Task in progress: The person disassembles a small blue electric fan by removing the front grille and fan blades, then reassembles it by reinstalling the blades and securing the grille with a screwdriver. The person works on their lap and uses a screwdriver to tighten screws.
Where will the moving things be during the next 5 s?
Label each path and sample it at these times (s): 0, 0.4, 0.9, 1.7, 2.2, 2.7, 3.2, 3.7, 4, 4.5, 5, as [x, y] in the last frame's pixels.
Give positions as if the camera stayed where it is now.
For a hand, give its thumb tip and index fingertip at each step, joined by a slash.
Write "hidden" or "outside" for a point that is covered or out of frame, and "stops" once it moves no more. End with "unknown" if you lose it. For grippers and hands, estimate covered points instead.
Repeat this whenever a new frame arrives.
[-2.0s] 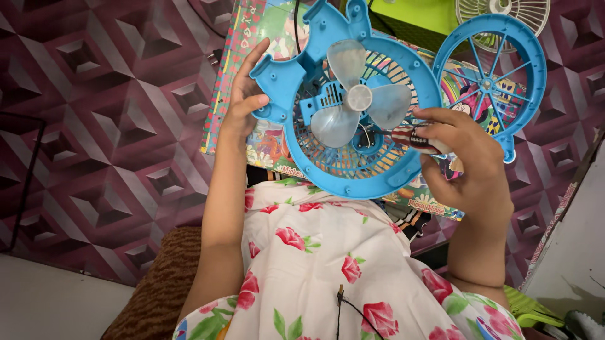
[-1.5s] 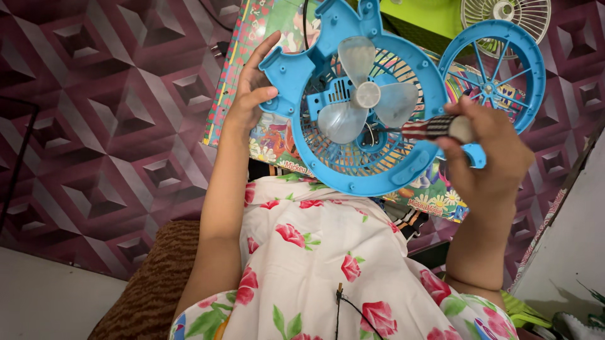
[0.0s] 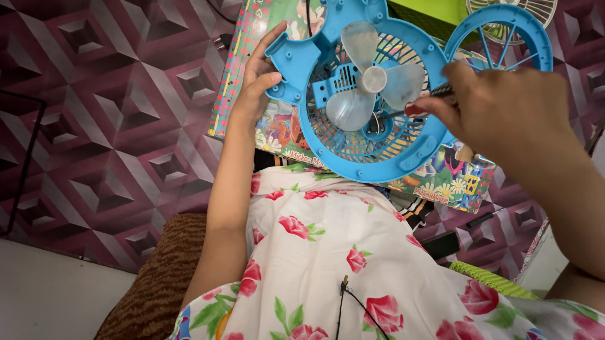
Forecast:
flag-patterned screwdriver: [423, 105] [423, 108] [417, 110] [420, 109] [424, 111] [425, 110] [427, 117] [426, 117] [427, 117] [428, 118] [425, 122]
right hand: [424, 107]/[455, 79] [427, 126]/[451, 72] [423, 139]/[423, 99] [423, 115]/[435, 97] [437, 130]/[433, 89] [420, 127]/[434, 90] [435, 132]/[429, 99] [416, 135]/[438, 99] [419, 137]/[443, 99] [424, 127]/[429, 98] [431, 133]/[431, 101]

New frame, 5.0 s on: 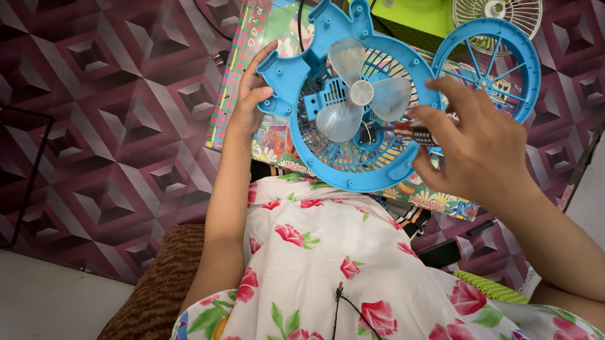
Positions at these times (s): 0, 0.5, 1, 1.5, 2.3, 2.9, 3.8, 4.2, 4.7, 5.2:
flag-patterned screwdriver: [412, 131] [414, 130] [415, 125] [420, 125] [441, 126] [452, 149] [428, 173] [431, 169] [448, 173] [452, 165]
small metal screw: hidden hidden hidden hidden hidden [386, 140] [432, 169] [424, 134] outside hidden
left hand: [269, 91]/[276, 43] [270, 92]/[276, 43] [269, 93]/[276, 43] [269, 92]/[275, 43] [270, 92]/[275, 42] [257, 78]/[260, 33] [425, 176]/[435, 162] [411, 136]/[427, 129] outside outside
right hand: [419, 142]/[417, 111] [404, 139]/[423, 103] [424, 143]/[427, 110] [415, 127]/[426, 99] [442, 129]/[467, 106] [507, 148]/[495, 147] [467, 175]/[458, 169] [472, 176]/[463, 168] [480, 173]/[469, 162] [487, 163]/[476, 153]

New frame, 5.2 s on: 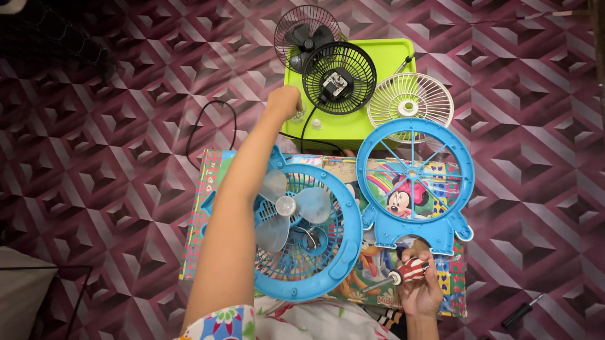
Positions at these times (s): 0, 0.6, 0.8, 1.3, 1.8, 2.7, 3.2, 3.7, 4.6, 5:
flag-patterned screwdriver: [401, 274] [400, 277] [404, 281] [404, 283] [386, 284] [323, 292] [314, 297] [265, 300] [258, 300] [249, 299]
blue fan body with blades: [291, 224] [291, 224] [291, 224] [279, 226] [295, 221] [300, 225] [302, 227] [303, 221] stops
left hand: [293, 112]/[298, 109] [284, 142]/[291, 127] [255, 246]/[259, 200] [248, 312]/[212, 271] [274, 303]/[248, 269] [272, 310]/[249, 270] [276, 313]/[252, 273] [278, 308]/[248, 272] [273, 305]/[246, 267] [274, 305]/[246, 268]
right hand: [434, 267]/[423, 255] [427, 274]/[417, 261] [430, 280]/[420, 267] [429, 289]/[420, 275] [423, 301]/[436, 280] [334, 295]/[356, 293] [321, 300]/[335, 294] [261, 294]/[262, 297] [262, 303]/[257, 300] [244, 310]/[245, 291]

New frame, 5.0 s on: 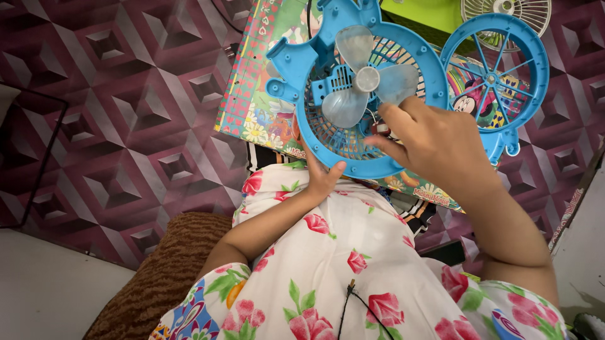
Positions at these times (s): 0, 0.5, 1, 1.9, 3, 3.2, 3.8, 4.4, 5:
flag-patterned screwdriver: [384, 129] [386, 131] [381, 130] [390, 129] [393, 129] [393, 129] [398, 128] [392, 123] [395, 128]
right hand: [369, 141]/[385, 119] [375, 137]/[390, 113] [392, 143]/[380, 124] [397, 140]/[395, 112] [383, 146]/[390, 109] [394, 143]/[386, 113] [384, 133]/[396, 106] [387, 142]/[398, 103] [393, 145]/[405, 111]

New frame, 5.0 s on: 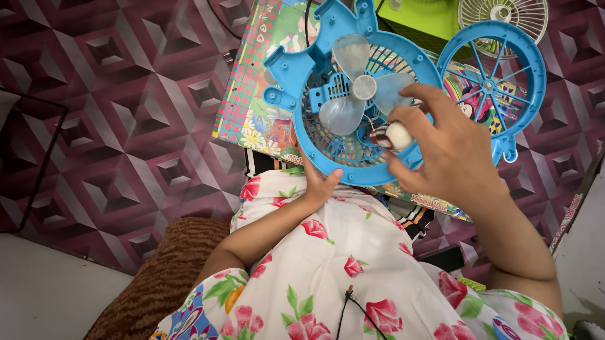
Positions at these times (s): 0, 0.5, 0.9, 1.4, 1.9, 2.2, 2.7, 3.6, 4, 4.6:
flag-patterned screwdriver: [389, 136] [395, 129] [433, 126] [461, 136] [444, 152] [439, 152] [437, 152] [400, 139] [414, 129] [415, 130]
right hand: [388, 152]/[398, 120] [380, 142]/[402, 115] [445, 115]/[467, 106] [502, 140]/[535, 127] [461, 152]/[491, 152] [453, 151]/[480, 150] [450, 152]/[479, 149] [395, 134]/[410, 130] [415, 115]/[433, 112] [417, 118]/[434, 116]

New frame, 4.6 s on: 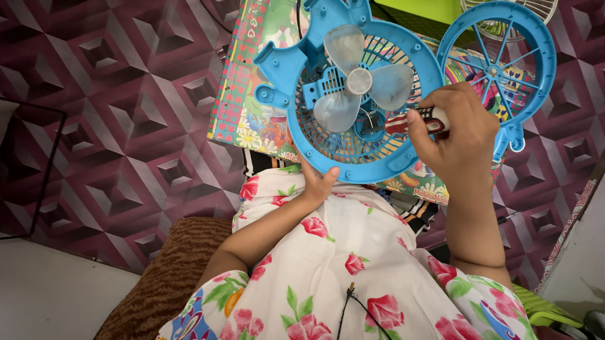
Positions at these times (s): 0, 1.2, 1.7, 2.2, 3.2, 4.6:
flag-patterned screwdriver: [408, 122] [384, 139] [382, 140] [385, 137] [395, 132] [443, 127]
blue fan body with blades: [358, 97] [357, 96] [357, 95] [356, 95] [357, 94] [375, 90]
left hand: [337, 170]/[301, 133] [337, 165]/[301, 129] [337, 163]/[299, 127] [337, 163]/[300, 127] [338, 162]/[301, 126] [361, 156]/[329, 124]
right hand: [411, 109]/[429, 107] [380, 138]/[378, 118] [386, 144]/[382, 124] [370, 145]/[387, 123] [380, 138]/[396, 113] [489, 124]/[484, 120]

